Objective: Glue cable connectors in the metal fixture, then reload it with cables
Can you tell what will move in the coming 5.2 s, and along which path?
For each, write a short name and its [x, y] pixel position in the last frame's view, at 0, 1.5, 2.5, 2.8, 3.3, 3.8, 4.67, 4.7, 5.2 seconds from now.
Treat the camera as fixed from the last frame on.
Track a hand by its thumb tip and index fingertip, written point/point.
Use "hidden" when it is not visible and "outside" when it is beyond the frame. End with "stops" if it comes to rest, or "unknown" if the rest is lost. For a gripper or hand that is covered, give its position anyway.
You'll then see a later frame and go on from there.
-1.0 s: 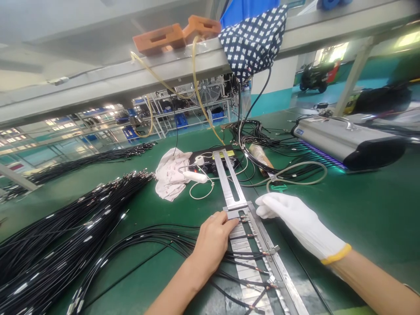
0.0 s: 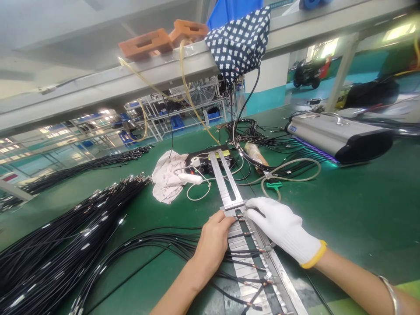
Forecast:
black cable with metal connector: [243, 252] [243, 252] [243, 252] [238, 250] [233, 226] stops
left hand: [228, 222]/[236, 222] [233, 234]/[238, 228] [226, 235]/[230, 241] [228, 257]/[229, 254] [227, 228]/[229, 236] [225, 225]/[228, 232] [226, 224]/[229, 228] [226, 224]/[229, 227] [229, 227]/[229, 230]
right hand: [252, 208]/[247, 207] [249, 231]/[238, 228] [265, 199]/[255, 199] [262, 201]/[252, 202] [259, 195]/[256, 204] [251, 209]/[251, 222] [251, 210]/[252, 222] [250, 211]/[252, 223] [248, 211]/[247, 222]

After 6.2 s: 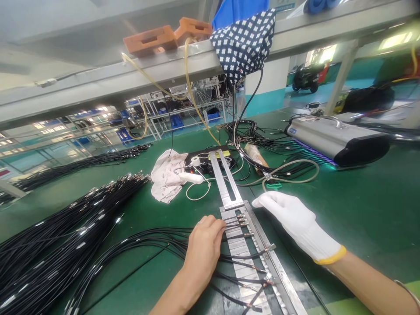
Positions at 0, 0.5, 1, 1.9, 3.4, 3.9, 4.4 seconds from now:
black cable with metal connector: [236, 236] [236, 236] [236, 236] [236, 236] [235, 230] stops
left hand: [220, 226]/[225, 231] [221, 225]/[226, 228] [223, 229]/[230, 230] [221, 243]/[232, 237] [229, 234]/[234, 239] [224, 234]/[231, 239] [224, 237]/[229, 238]
right hand: [259, 198]/[256, 208] [259, 198]/[256, 207] [253, 220]/[244, 223] [253, 225]/[240, 222] [246, 219]/[255, 236] [258, 196]/[262, 211] [257, 198]/[261, 213]

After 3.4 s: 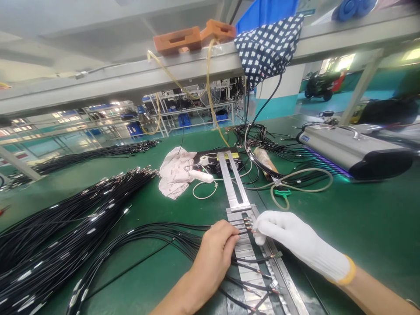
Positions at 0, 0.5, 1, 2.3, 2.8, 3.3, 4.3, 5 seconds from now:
black cable with metal connector: [251, 260] [251, 260] [251, 260] hidden [246, 258] [248, 244] [246, 233] [242, 236]
left hand: [235, 234]/[240, 241] [229, 234]/[235, 240] [229, 238]/[234, 239] [234, 243]/[237, 239] [232, 251]/[234, 254] [235, 246]/[237, 248] [244, 232]/[239, 246] [234, 235]/[233, 248]
right hand: [255, 221]/[262, 240] [268, 200]/[271, 216] [267, 202]/[269, 217] [267, 244]/[254, 246] [267, 210]/[257, 211] [269, 229]/[282, 250] [262, 222]/[266, 238] [267, 208]/[270, 223]

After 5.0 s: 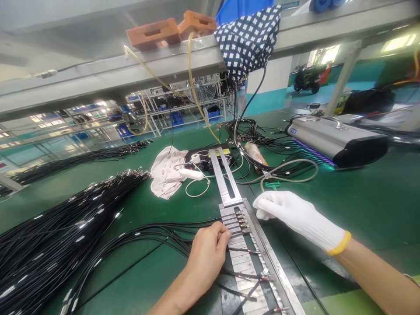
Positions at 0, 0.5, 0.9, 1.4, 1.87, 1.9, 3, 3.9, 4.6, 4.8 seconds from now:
black cable with metal connector: [241, 250] [241, 250] [241, 250] [241, 250] hidden hidden [233, 239] [235, 243] [234, 236] [234, 235]
left hand: [227, 230]/[227, 243] [226, 230]/[227, 240] [228, 230]/[228, 240] [231, 234]/[230, 239] [229, 249]/[233, 248] [229, 251]/[233, 248] [222, 242]/[227, 250] [227, 246]/[230, 253] [223, 239]/[228, 249] [225, 239]/[229, 246]
right hand: [257, 201]/[261, 216] [257, 203]/[259, 217] [255, 208]/[258, 221] [256, 242]/[245, 238] [256, 240]/[244, 244] [255, 241]/[243, 245] [253, 224]/[261, 241] [249, 231]/[260, 253] [265, 207]/[262, 219] [266, 208]/[262, 219]

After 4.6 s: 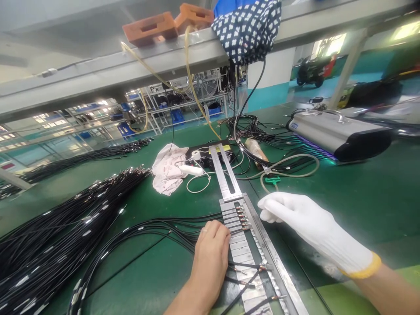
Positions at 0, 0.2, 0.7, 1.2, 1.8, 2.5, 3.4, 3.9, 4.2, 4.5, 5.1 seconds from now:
black cable with metal connector: hidden hidden hidden hidden hidden [235, 264] [235, 238] [235, 234] [236, 234] stops
left hand: [224, 233]/[229, 242] [225, 233]/[230, 239] [228, 230]/[232, 237] [229, 235]/[234, 240] [230, 254]/[237, 239] [221, 264]/[225, 262] [227, 240]/[231, 247] [225, 237]/[230, 242] [227, 235]/[232, 240] [228, 235]/[233, 241] [231, 237]/[237, 244]
right hand: [264, 202]/[262, 213] [265, 202]/[262, 213] [263, 204]/[264, 219] [258, 232]/[242, 232] [257, 253]/[239, 248] [257, 216]/[247, 215] [248, 231]/[256, 244] [256, 208]/[254, 220] stops

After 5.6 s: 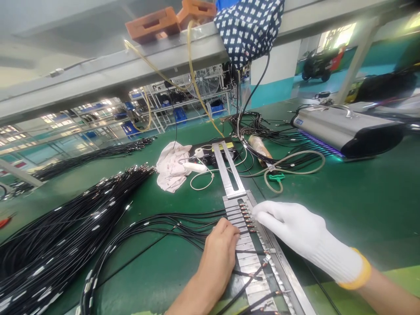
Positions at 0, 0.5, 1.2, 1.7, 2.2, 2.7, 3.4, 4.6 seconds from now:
black cable with metal connector: [248, 252] [248, 252] [248, 252] [248, 252] [248, 252] hidden hidden [243, 240]
left hand: [234, 231]/[240, 239] [229, 229]/[233, 234] [231, 233]/[237, 238] [233, 232]/[241, 238] [236, 233]/[243, 238] [239, 235]/[246, 240] [233, 245]/[243, 242] [235, 241]/[241, 246]
right hand: [260, 211]/[258, 221] [255, 218]/[255, 229] [260, 206]/[258, 215] [262, 205]/[258, 213] [258, 211]/[257, 221] [256, 242]/[251, 238] [257, 231]/[250, 234] [256, 221]/[265, 239]

